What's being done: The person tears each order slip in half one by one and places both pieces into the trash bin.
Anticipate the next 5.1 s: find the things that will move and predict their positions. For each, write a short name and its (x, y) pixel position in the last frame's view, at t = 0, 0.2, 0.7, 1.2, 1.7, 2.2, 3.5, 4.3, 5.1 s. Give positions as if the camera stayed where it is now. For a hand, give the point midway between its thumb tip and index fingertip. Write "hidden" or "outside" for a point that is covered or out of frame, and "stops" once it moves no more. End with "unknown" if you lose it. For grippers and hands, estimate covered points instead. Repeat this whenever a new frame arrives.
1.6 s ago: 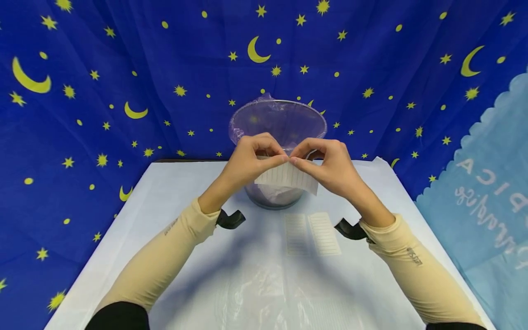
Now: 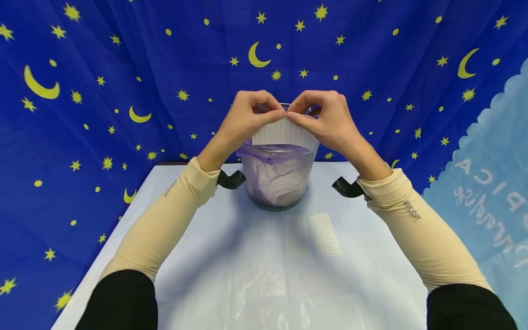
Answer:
white lined order slip: (285, 133) (284, 128) (286, 118) (287, 111) (288, 111) (289, 111) (273, 124) (279, 138) hidden
left hand: (282, 113) (281, 107) (285, 97) (286, 91) (286, 92) (287, 92) (280, 106) (272, 96) (239, 98)
right hand: (286, 113) (286, 107) (289, 96) (289, 90) (289, 91) (290, 91) (293, 85) (301, 79) (329, 96)

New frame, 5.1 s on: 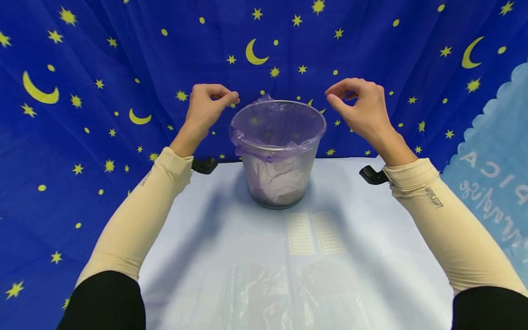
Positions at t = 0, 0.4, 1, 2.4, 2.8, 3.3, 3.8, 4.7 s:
left hand: (236, 96) (230, 104) (226, 122) (232, 159) (238, 165) (241, 178) (244, 185) (246, 202)
right hand: (326, 92) (338, 105) (342, 129) (331, 168) (327, 177) (317, 193) (308, 200) (303, 210)

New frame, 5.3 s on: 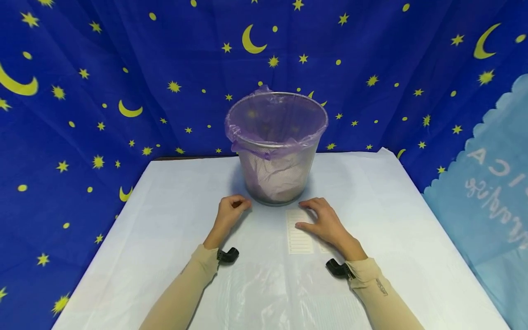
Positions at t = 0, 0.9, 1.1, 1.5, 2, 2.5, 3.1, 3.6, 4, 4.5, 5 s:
white lined order slip: (299, 233) (299, 233) (299, 234) (299, 235) (299, 235) (296, 234) (291, 233) (290, 231) (284, 231) (284, 238) (283, 241)
left hand: (248, 204) (254, 209) (255, 210) (256, 210) (257, 210) (260, 214) (272, 222) (278, 229) (275, 224) (278, 229) (280, 229)
right hand: (296, 215) (296, 218) (296, 219) (296, 220) (296, 220) (294, 222) (290, 217) (291, 215) (288, 222) (284, 224) (283, 230)

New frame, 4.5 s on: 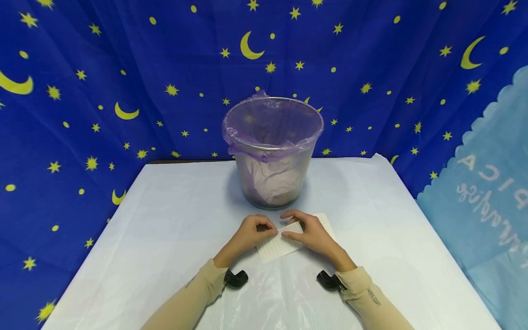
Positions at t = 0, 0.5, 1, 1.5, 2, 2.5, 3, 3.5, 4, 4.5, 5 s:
white lined order slip: (280, 241) (279, 244) (280, 241) (279, 231) (279, 225) (278, 213) (278, 207) (279, 200) (283, 193) (282, 185) (280, 170)
left hand: (274, 232) (276, 232) (276, 228) (276, 217) (276, 211) (275, 200) (275, 195) (276, 187) (278, 179) (278, 168) (278, 152)
right hand: (280, 227) (279, 233) (279, 231) (278, 219) (278, 214) (277, 202) (277, 198) (279, 189) (283, 181) (283, 171) (282, 155)

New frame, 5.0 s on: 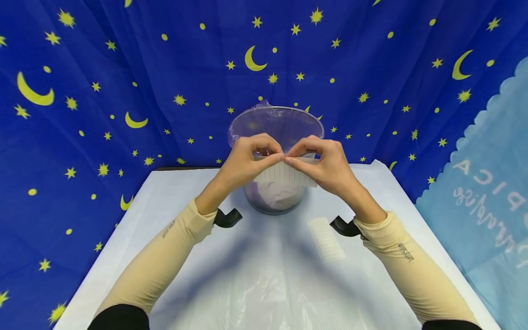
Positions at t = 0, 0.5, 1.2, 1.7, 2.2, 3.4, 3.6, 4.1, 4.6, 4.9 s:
white lined order slip: (284, 173) (286, 156) (283, 138) (285, 127) (283, 121) (283, 115) stops
left hand: (281, 157) (282, 139) (279, 121) (280, 108) (278, 102) (279, 97) (279, 96) (279, 97) (281, 100) (280, 103)
right hand: (285, 159) (288, 141) (285, 122) (285, 108) (283, 103) stops

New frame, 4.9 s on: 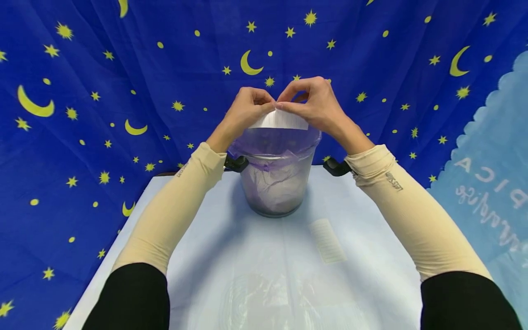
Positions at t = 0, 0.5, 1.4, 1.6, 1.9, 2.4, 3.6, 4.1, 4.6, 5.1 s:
white lined order slip: (277, 119) (268, 118) (266, 123) hidden hidden hidden hidden hidden hidden hidden
left hand: (274, 106) (272, 110) (270, 104) (264, 101) (256, 105) (225, 115) (218, 150) (220, 165) (222, 175) (225, 188)
right hand: (276, 103) (274, 88) (295, 76) (298, 77) (303, 86) (321, 106) (328, 151) (325, 168) (324, 180) (321, 192)

